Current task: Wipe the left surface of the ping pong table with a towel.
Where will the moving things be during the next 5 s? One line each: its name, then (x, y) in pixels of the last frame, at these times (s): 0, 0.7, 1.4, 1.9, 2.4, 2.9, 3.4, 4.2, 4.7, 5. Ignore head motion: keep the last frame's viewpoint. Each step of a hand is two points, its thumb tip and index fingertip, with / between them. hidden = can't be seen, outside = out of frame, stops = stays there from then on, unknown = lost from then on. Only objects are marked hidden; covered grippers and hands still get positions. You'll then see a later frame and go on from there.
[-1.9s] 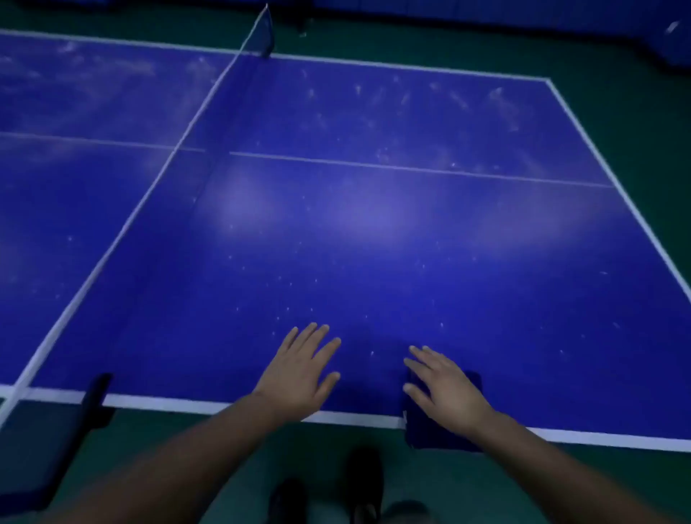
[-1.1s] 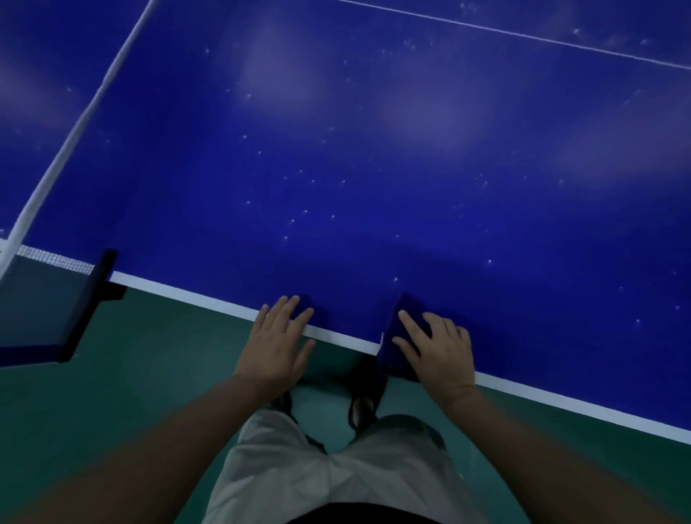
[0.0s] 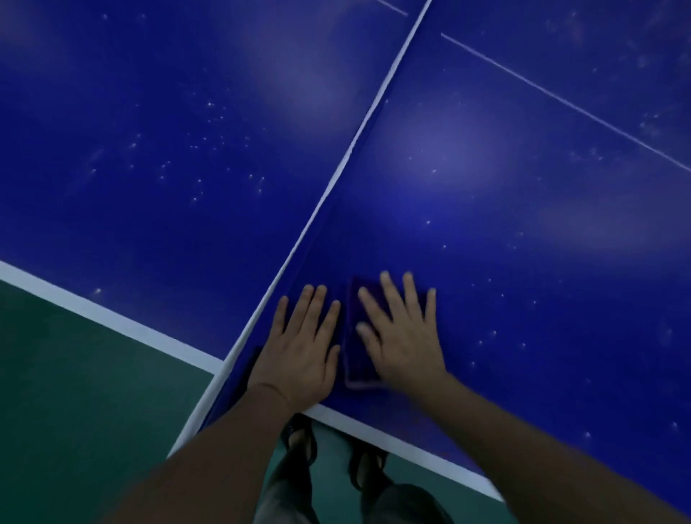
dark purple folded towel: (387, 333) (382, 246) (371, 310) (389, 249) (404, 180) (414, 157) (419, 153) (446, 82) (460, 95) (457, 75)
left hand: (333, 344)/(328, 302) (343, 346)/(319, 300) (337, 335)/(327, 327) (355, 276)/(343, 253) (378, 232)/(365, 212) (381, 232)/(367, 211) (386, 220)/(374, 197) (417, 165)/(413, 141) stops
right hand: (362, 323)/(366, 289) (349, 252)/(355, 218) (331, 329)/(328, 292) (353, 260)/(352, 230) (373, 190)/(370, 168) (385, 168)/(381, 149) (389, 163)/(388, 139) (415, 90)/(412, 75) (428, 103)/(430, 83) (425, 72)/(430, 60)

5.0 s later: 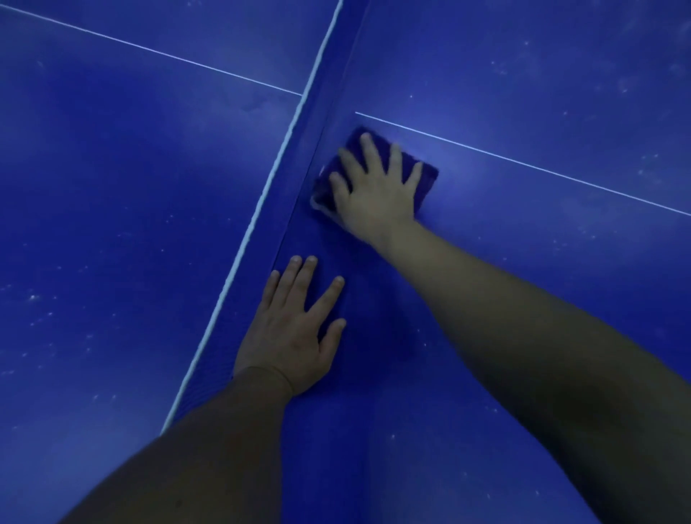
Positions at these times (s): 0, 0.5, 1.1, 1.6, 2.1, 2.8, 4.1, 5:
dark purple folded towel: (374, 185) (406, 186) (440, 280) (425, 263) (435, 325) (486, 210) (432, 407) (325, 301)
left hand: (337, 317)/(333, 276) (339, 316)/(335, 276) (338, 316)/(335, 276) (339, 316)/(335, 276) (340, 316)/(335, 275) (342, 317)/(337, 274) (338, 361)/(326, 313) (294, 476)/(267, 414)
right hand: (335, 175)/(344, 151) (373, 180)/(380, 156) (406, 289)/(395, 255) (391, 272)/(379, 239) (398, 340)/(385, 303) (451, 201)/(454, 176) (396, 433)/(372, 391) (278, 311)/(276, 270)

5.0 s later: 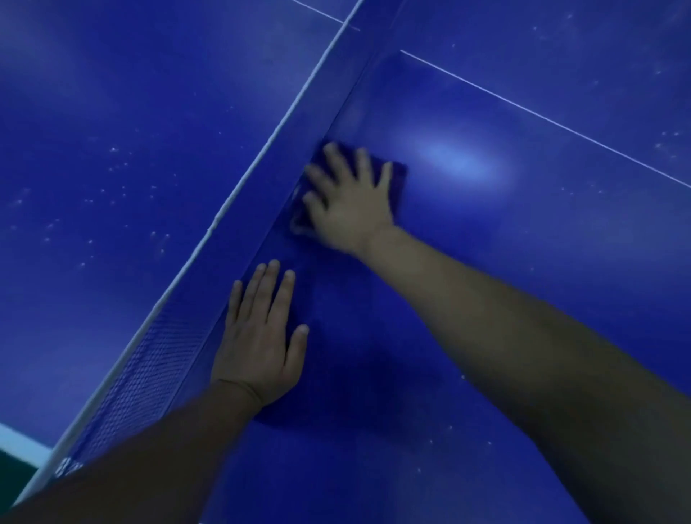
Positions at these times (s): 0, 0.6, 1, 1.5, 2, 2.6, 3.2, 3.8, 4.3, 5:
dark purple folded towel: (348, 199) (367, 329) (383, 327) (390, 381) (414, 415) (400, 523) outside (457, 499) (491, 332) (495, 334)
left hand: (301, 321)/(286, 272) (301, 322)/(286, 273) (290, 373)/(277, 312) (270, 436)/(260, 365) (282, 471)/(290, 403) (301, 491)/(300, 424) (354, 441)/(338, 390) (380, 433)/(364, 385) (399, 404)/(384, 362) (435, 298)/(431, 269)
right hand: (308, 194)/(310, 166) (333, 341)/(321, 304) (343, 323)/(348, 284) (345, 380)/(354, 336) (363, 411)/(372, 366) (346, 518)/(376, 454) outside/(365, 500) outside/(404, 471) (456, 336)/(458, 295) (461, 337)/(462, 301)

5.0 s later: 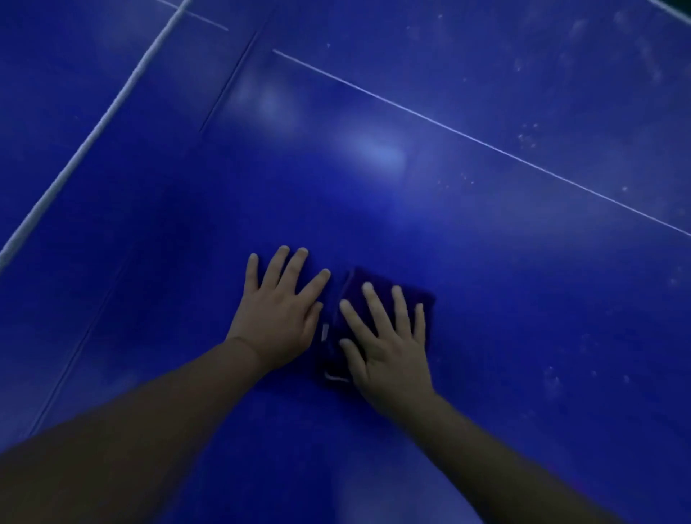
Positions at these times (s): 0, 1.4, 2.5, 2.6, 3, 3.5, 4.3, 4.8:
dark purple folded towel: (378, 330) (424, 142) (478, 210) (499, 189) (498, 228) (492, 251) (501, 206) (486, 267)
left hand: (317, 302)/(318, 273) (368, 224)/(370, 197) (370, 231)/(367, 213) (371, 230)/(369, 212) (371, 232)/(370, 213) (374, 237)/(373, 217) (378, 239)/(377, 219) (382, 243)/(378, 218)
right hand: (346, 336)/(347, 300) (394, 127)/(400, 111) (453, 201)/(464, 176) (479, 173)/(499, 155) (473, 221)/(478, 195) (466, 248)/(467, 218) (468, 194)/(478, 169) (455, 255)/(459, 227)

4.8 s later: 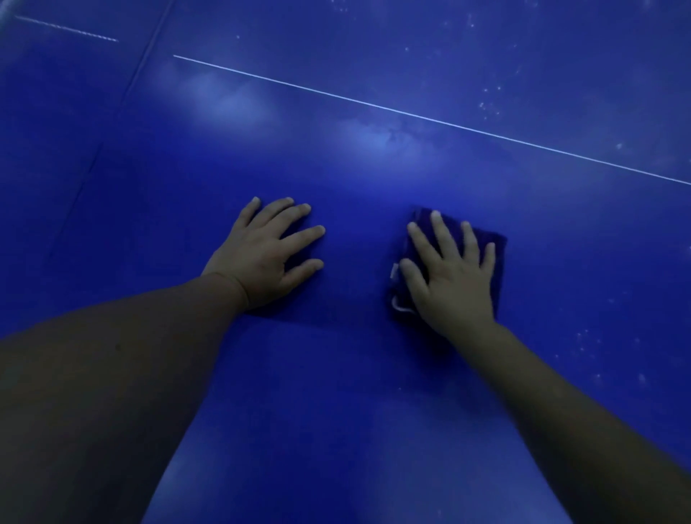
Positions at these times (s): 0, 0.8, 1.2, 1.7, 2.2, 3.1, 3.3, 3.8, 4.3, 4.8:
dark purple folded towel: (447, 269) (454, 360) (426, 417) (378, 299) (320, 252) outside (469, 462) (464, 522) outside outside
left hand: (316, 261)/(315, 230) (317, 271)/(314, 229) (290, 428)/(280, 372) (269, 421)/(245, 366) (263, 417)/(233, 364) (305, 516)/(299, 444) outside/(308, 488) outside/(323, 508) outside outside
right hand: (407, 261)/(413, 226) (418, 357)/(408, 316) (394, 427)/(378, 382) (342, 296)/(340, 253) (283, 256)/(268, 220) outside (423, 466)/(413, 405) outside/(408, 457) outside/(411, 522) outside

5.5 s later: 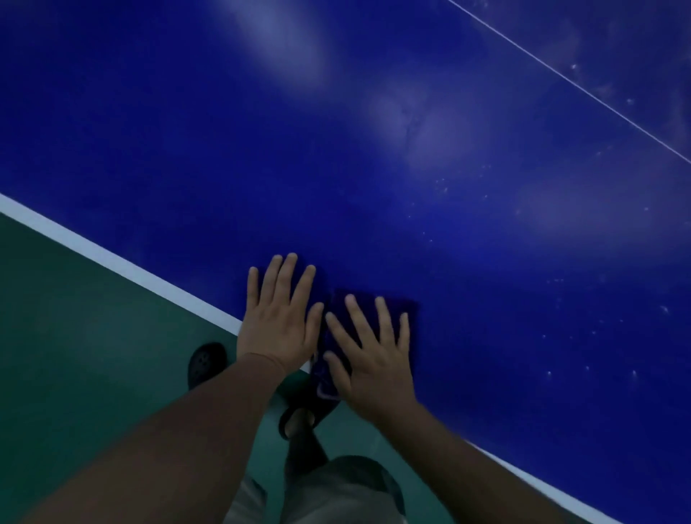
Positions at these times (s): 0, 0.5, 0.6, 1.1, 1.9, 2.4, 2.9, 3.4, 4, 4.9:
dark purple folded towel: (366, 348) (380, 358) (389, 332) (387, 322) (434, 168) (445, 150) (461, 130) (485, 101) (483, 43) (556, 94)
left hand: (317, 302)/(304, 268) (321, 303)/(308, 269) (323, 304)/(311, 268) (322, 306)/(312, 271) (353, 230)/(356, 205) (367, 188)/(367, 169) (386, 153)/(387, 142) (408, 106)/(410, 93) (425, 88)/(425, 74) (434, 94)/(437, 80)
right hand: (330, 351)/(333, 311) (342, 372)/(340, 331) (356, 338)/(348, 300) (353, 329)/(348, 292) (412, 156)/(413, 133) (421, 140)/(424, 117) (443, 116)/(446, 97) (467, 88)/(472, 72) (467, 20)/(474, 9) (544, 74)/(554, 63)

